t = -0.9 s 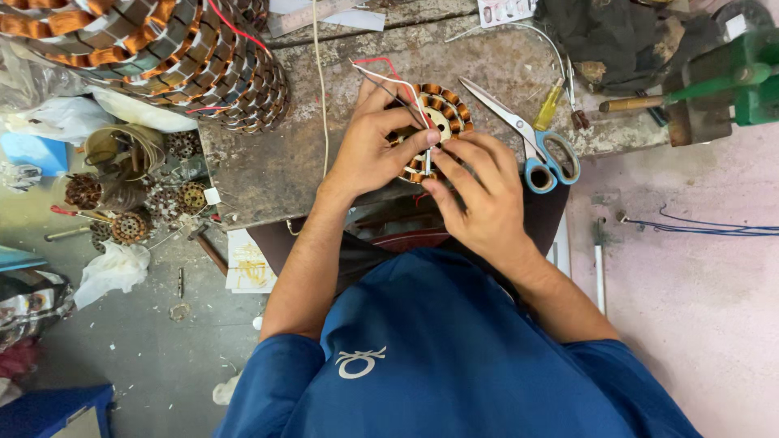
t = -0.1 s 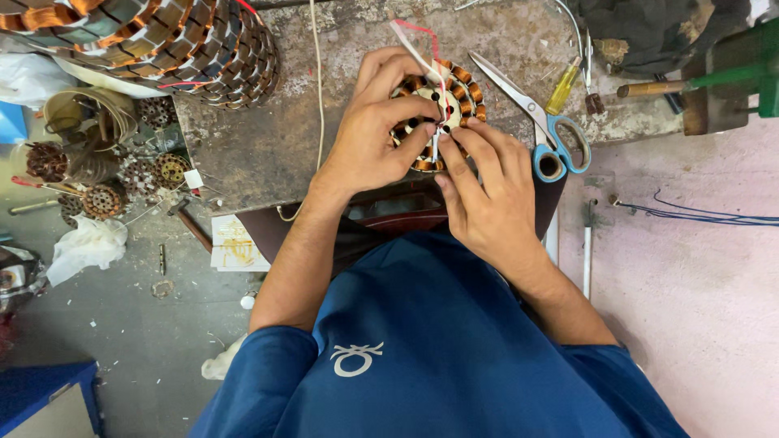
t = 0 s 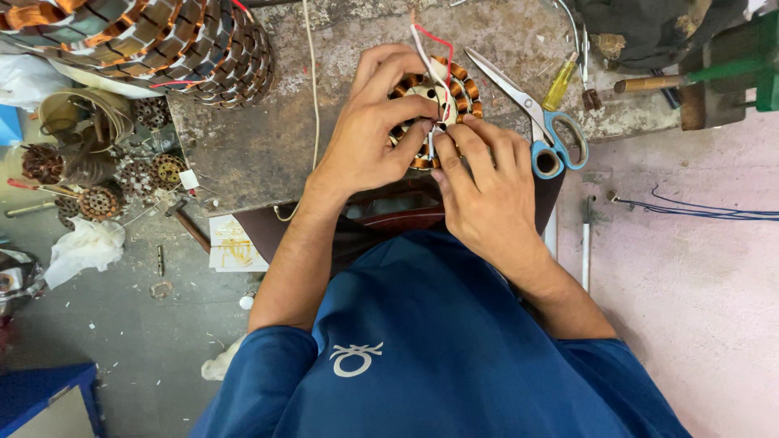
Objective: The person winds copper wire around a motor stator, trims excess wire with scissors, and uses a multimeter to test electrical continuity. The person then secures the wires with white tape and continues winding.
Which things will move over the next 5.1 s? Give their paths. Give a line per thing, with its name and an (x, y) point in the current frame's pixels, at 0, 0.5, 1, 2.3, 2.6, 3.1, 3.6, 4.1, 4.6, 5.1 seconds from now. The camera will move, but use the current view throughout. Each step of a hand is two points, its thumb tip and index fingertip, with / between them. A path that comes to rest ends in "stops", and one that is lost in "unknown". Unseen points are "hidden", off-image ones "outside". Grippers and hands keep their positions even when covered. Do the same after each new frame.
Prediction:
red lead wire: (449, 58) (425, 68) (420, 74) (461, 122) (416, 92) (385, 51) (432, 116) (480, 184) (468, 182) (457, 180)
white lead wire: (433, 73) (416, 79) (409, 82) (444, 127) (414, 102) (400, 69) hidden hidden hidden (414, 128)
left hand: (422, 130)/(432, 117) (425, 134)/(432, 119) (432, 139)/(447, 116) (470, 133)/(480, 115) (448, 116)/(442, 90) (439, 104)/(425, 91) (481, 189)/(487, 169) (480, 194)/(475, 180) (476, 177)/(474, 163) (429, 116)/(426, 112)
right hand: (439, 175)/(440, 137) (427, 179)/(439, 137) (435, 149)/(451, 145) (495, 155)/(503, 128) (444, 297)/(435, 290) (379, 362)/(386, 355) (479, 190)/(513, 171) (494, 184)/(501, 178) (476, 174)/(489, 168) (484, 170)/(494, 171)

